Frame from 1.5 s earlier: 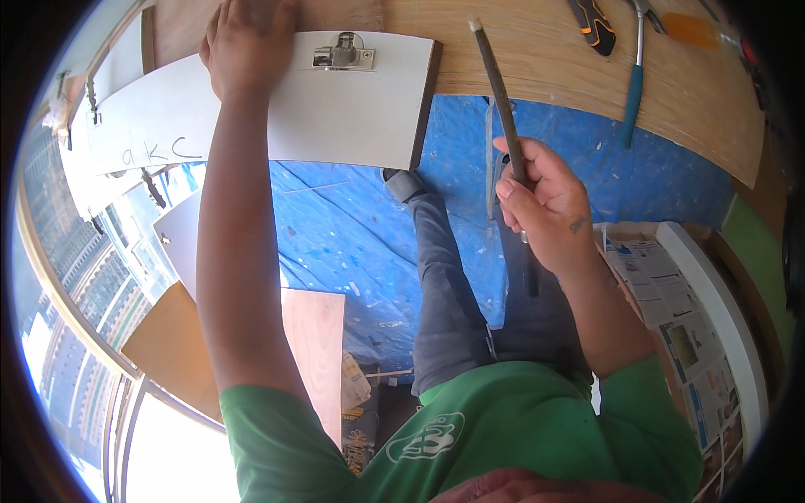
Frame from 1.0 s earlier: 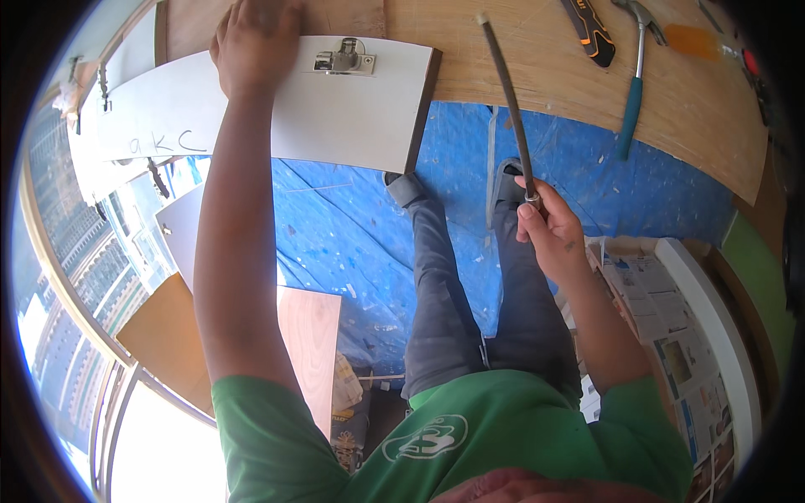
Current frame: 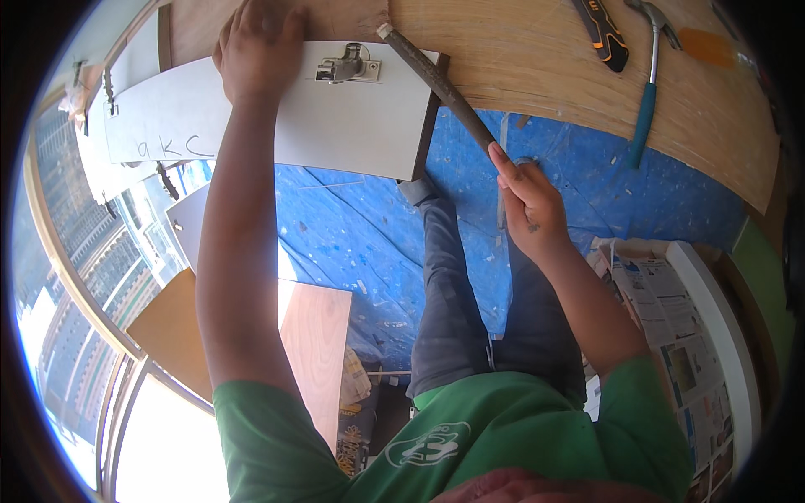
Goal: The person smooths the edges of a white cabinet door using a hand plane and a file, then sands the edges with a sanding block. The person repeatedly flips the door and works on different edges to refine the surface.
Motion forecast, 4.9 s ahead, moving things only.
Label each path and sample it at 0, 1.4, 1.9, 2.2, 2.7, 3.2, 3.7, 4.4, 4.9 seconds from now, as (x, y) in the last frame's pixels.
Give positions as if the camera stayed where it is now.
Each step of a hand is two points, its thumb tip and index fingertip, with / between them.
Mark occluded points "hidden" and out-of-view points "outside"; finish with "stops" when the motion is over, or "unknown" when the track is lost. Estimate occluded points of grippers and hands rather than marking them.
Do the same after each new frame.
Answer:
long metal file with black handle: (463, 113) (467, 121) (469, 131) (463, 89) (466, 107) (469, 124) (473, 127) (454, 79) (454, 123)
right hand: (497, 183)/(489, 143) (498, 186)/(491, 151) (499, 194)/(493, 158) (491, 162)/(483, 119) (502, 181)/(493, 140) (500, 191)/(491, 154) (502, 197)/(492, 161) (483, 154)/(471, 110) (489, 192)/(477, 153)

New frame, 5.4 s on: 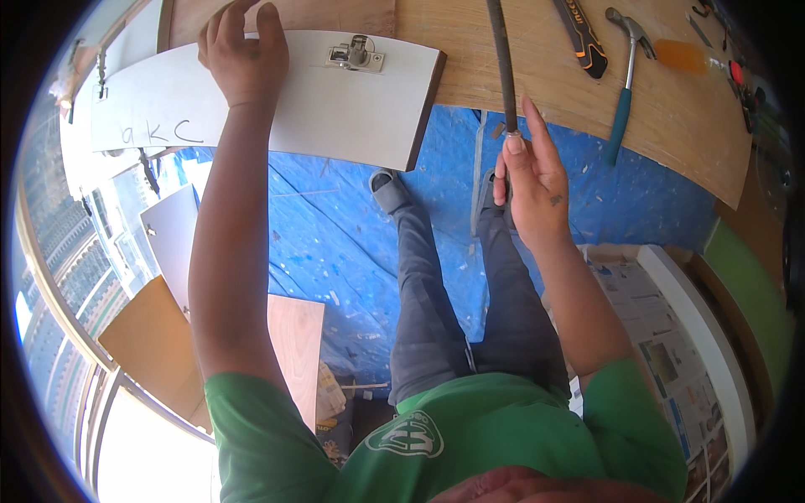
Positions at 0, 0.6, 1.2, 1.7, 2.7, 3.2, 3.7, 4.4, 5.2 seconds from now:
white cabinet door marked akc: (279, 96) (277, 92) (289, 90) (294, 89) (297, 90) (298, 91) (299, 91) (300, 93) (293, 94)
long metal file with black handle: (508, 94) (579, 132) (465, 126) (446, 70) (455, 100) (458, 112) (454, 66) (450, 131) (439, 84)
left hand: (273, 8)/outside (509, 125)/(494, 65) outside outside outside stops
right hand: (505, 137)/(503, 109) (560, 192)/(544, 182) (476, 201)/(480, 155) (462, 152)/(458, 100) (476, 167)/(469, 123) (477, 175)/(470, 132) (475, 140)/(467, 92) (474, 195)/(463, 155) (463, 148)/(450, 104)

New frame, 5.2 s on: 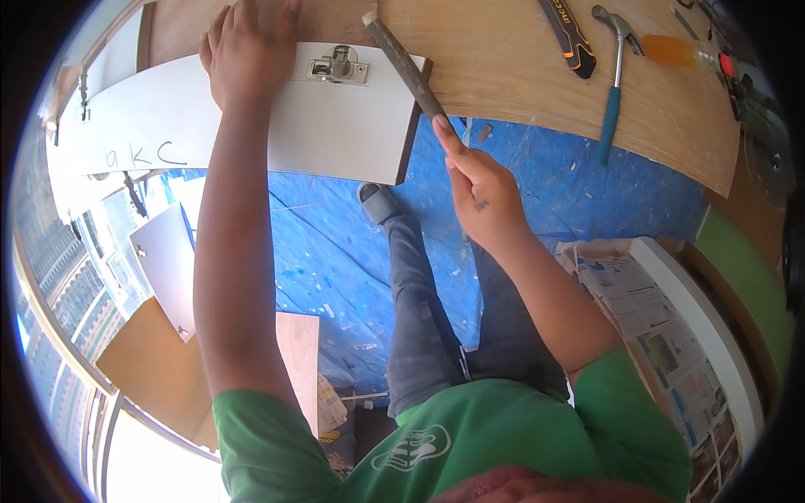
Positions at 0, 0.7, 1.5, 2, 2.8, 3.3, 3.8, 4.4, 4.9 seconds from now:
white cabinet door marked akc: (274, 111) (274, 111) (257, 107) (242, 107) (242, 107) (242, 107) (242, 107) (231, 78) (223, 82)
long metal file with black handle: (424, 93) (422, 41) (512, 29) (501, 19) stops
left hand: (292, 4)/outside (297, 4)/outside (485, 136)/(473, 69) (491, 167)/(486, 108) (450, 135)/(434, 67) (383, 250)/(387, 214) (342, 96)/(304, 43) (364, 57)/(354, 35) (360, 58)/(341, 13)
right hand: (450, 158)/(436, 114) (444, 114)/(437, 62) (513, 44)/(507, 6) (480, 52)/(476, 15) (472, 48)/(471, 17) (471, 45)/(481, 15) (466, 53)/(469, 19) (471, 57)/(484, 21) (458, 62)/(468, 25)

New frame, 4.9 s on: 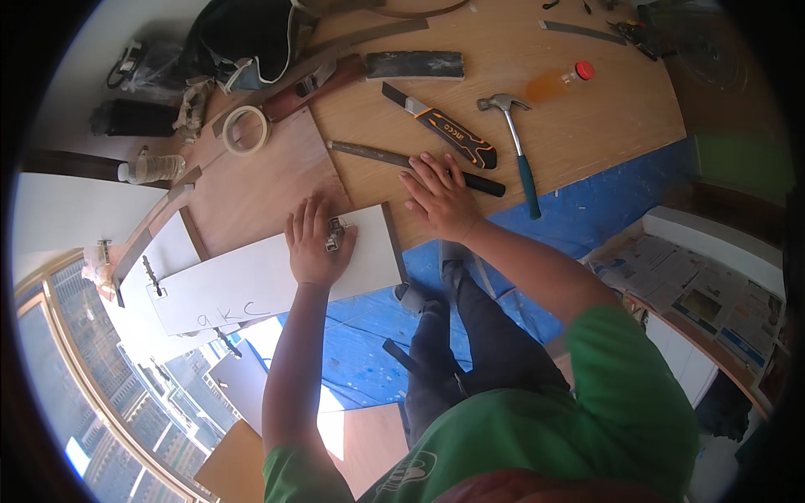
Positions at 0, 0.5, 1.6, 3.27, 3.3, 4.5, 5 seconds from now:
white cabinet door marked akc: (277, 270) (272, 273) (251, 282) (270, 303) (271, 302) (297, 301) (295, 293)
wooden sanding block with dark sandpaper: (415, 64) (409, 65) (453, 299) (410, 354) (412, 355) (428, 361) (414, 329)
left hand: (351, 228)/(326, 201) (357, 225)/(329, 198) (332, 252)/(318, 209) (277, 278)/(264, 265) (277, 279)/(266, 265) (314, 254)/(290, 224) (292, 247)/(280, 218)
right hand: (410, 202)/(403, 173) (431, 74)/(435, 44) (467, 288)/(451, 288) (411, 352)/(405, 343) (411, 353)/(405, 344) (435, 346)/(435, 324) (405, 335)/(420, 304)

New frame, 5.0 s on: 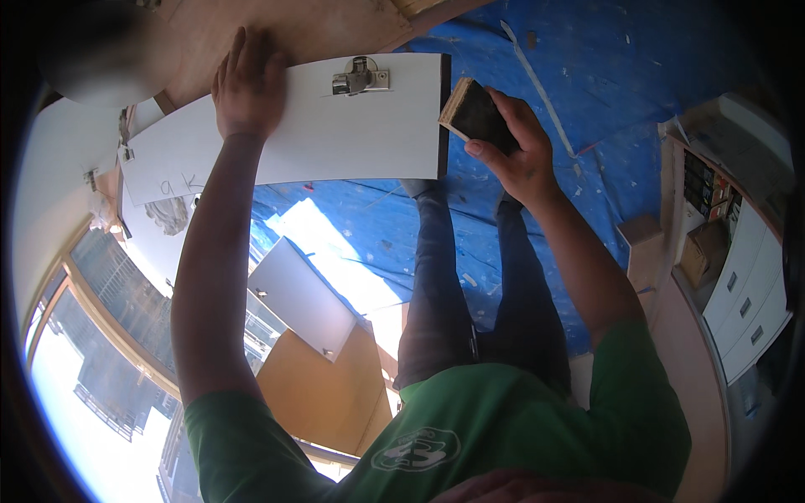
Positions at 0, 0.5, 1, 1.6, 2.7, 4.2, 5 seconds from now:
wooden sanding block with dark sandpaper: (479, 117) (457, 78) (457, 94) (459, 126) (490, 61) (459, 149) (455, 112)
right hand: (465, 146)/(484, 90) (446, 110)/(459, 53) (442, 128)/(463, 70) (447, 153)/(464, 98) (435, 47)/(449, 40) (441, 180)/(462, 129) (436, 144)/(460, 100)

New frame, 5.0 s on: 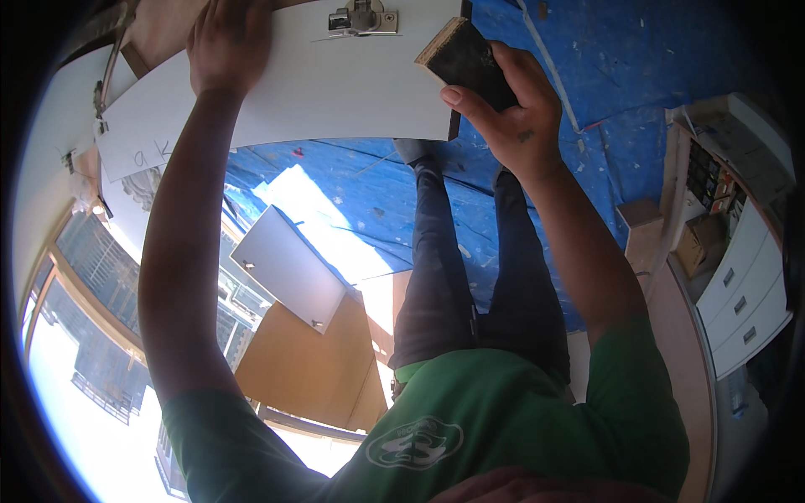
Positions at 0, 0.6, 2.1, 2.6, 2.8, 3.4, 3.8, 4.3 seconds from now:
wooden sanding block with dark sandpaper: (468, 67) (468, 156) (461, 30) (458, 27) (467, 146) (481, 206) (553, 205) (548, 211)
left hand: (251, 10)/outside (247, 14)/outside (250, 1)/outside outside (248, 4)/outside outside (298, 120)/(302, 97) (462, 105)/(482, 44)
right hand: (445, 101)/(474, 54) (450, 176)/(471, 128) (430, 70)/(459, 16) (430, 72)/(465, 19) (444, 170)/(470, 116) (472, 232)/(486, 186) (547, 187)/(549, 184) (544, 195)/(545, 190)

